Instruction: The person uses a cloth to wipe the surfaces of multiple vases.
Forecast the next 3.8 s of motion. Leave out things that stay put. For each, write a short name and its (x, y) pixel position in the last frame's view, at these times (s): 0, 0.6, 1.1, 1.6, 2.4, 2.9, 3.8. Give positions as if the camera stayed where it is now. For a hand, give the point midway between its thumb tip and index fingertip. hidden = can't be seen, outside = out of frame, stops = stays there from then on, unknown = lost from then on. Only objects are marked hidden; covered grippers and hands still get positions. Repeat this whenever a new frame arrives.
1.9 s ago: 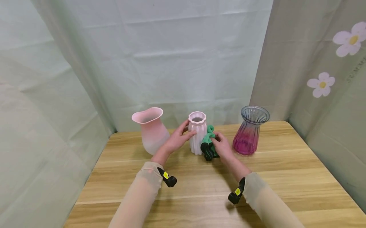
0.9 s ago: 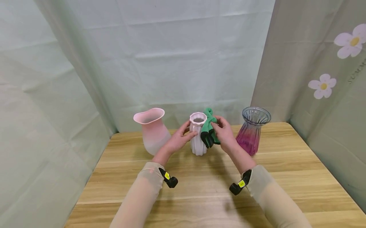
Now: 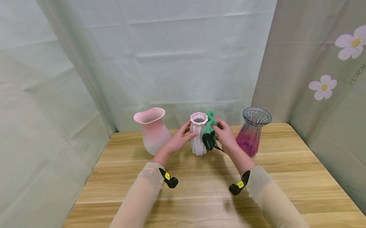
green cloth with black trim: (210, 132) (210, 144) (209, 141) (210, 132) (209, 130) (215, 125) (220, 132)
right hand: (205, 125) (206, 138) (206, 134) (206, 125) (204, 122) (213, 118) (219, 127)

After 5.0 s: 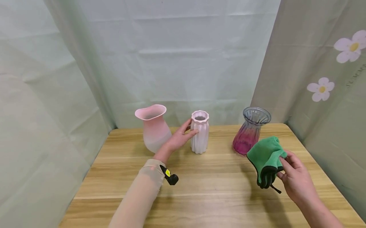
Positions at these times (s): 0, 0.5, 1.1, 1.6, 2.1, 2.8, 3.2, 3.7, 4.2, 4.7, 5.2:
green cloth with black trim: hidden (272, 160) (273, 160) (274, 159) (274, 158) (274, 155) (277, 143) (263, 128) (258, 137) (257, 143) (257, 142)

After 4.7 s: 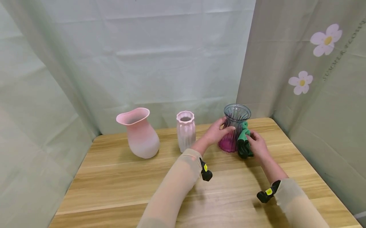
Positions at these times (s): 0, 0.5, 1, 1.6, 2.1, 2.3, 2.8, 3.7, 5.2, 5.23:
green cloth with black trim: (244, 140) (244, 139) (244, 133) (246, 126) (243, 140) (243, 141) (243, 141) (246, 127) (260, 131) (260, 131)
right hand: (240, 133) (240, 133) (242, 124) (242, 119) (240, 132) (240, 136) (240, 135) (244, 120) (261, 126) (261, 126)

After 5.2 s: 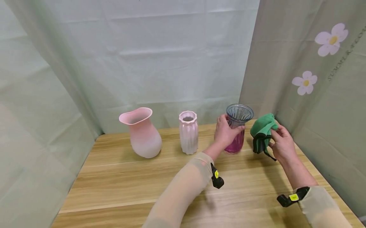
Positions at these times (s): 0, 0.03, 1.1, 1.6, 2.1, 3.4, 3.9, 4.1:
green cloth with black trim: (263, 132) (263, 132) (250, 123) (250, 124) (246, 129) (245, 141) stops
right hand: (264, 126) (265, 126) (247, 116) (245, 116) (241, 121) (240, 137) (241, 135) (242, 131)

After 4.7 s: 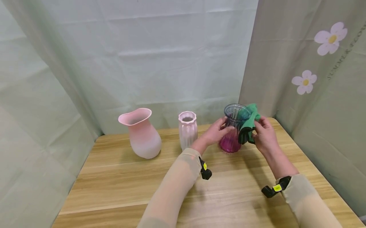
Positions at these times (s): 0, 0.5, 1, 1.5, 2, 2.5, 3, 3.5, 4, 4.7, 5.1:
green cloth with black trim: hidden (244, 132) (244, 143) (244, 141) (246, 130) (248, 124) (260, 126) (262, 129) (261, 130) (259, 129) (255, 127)

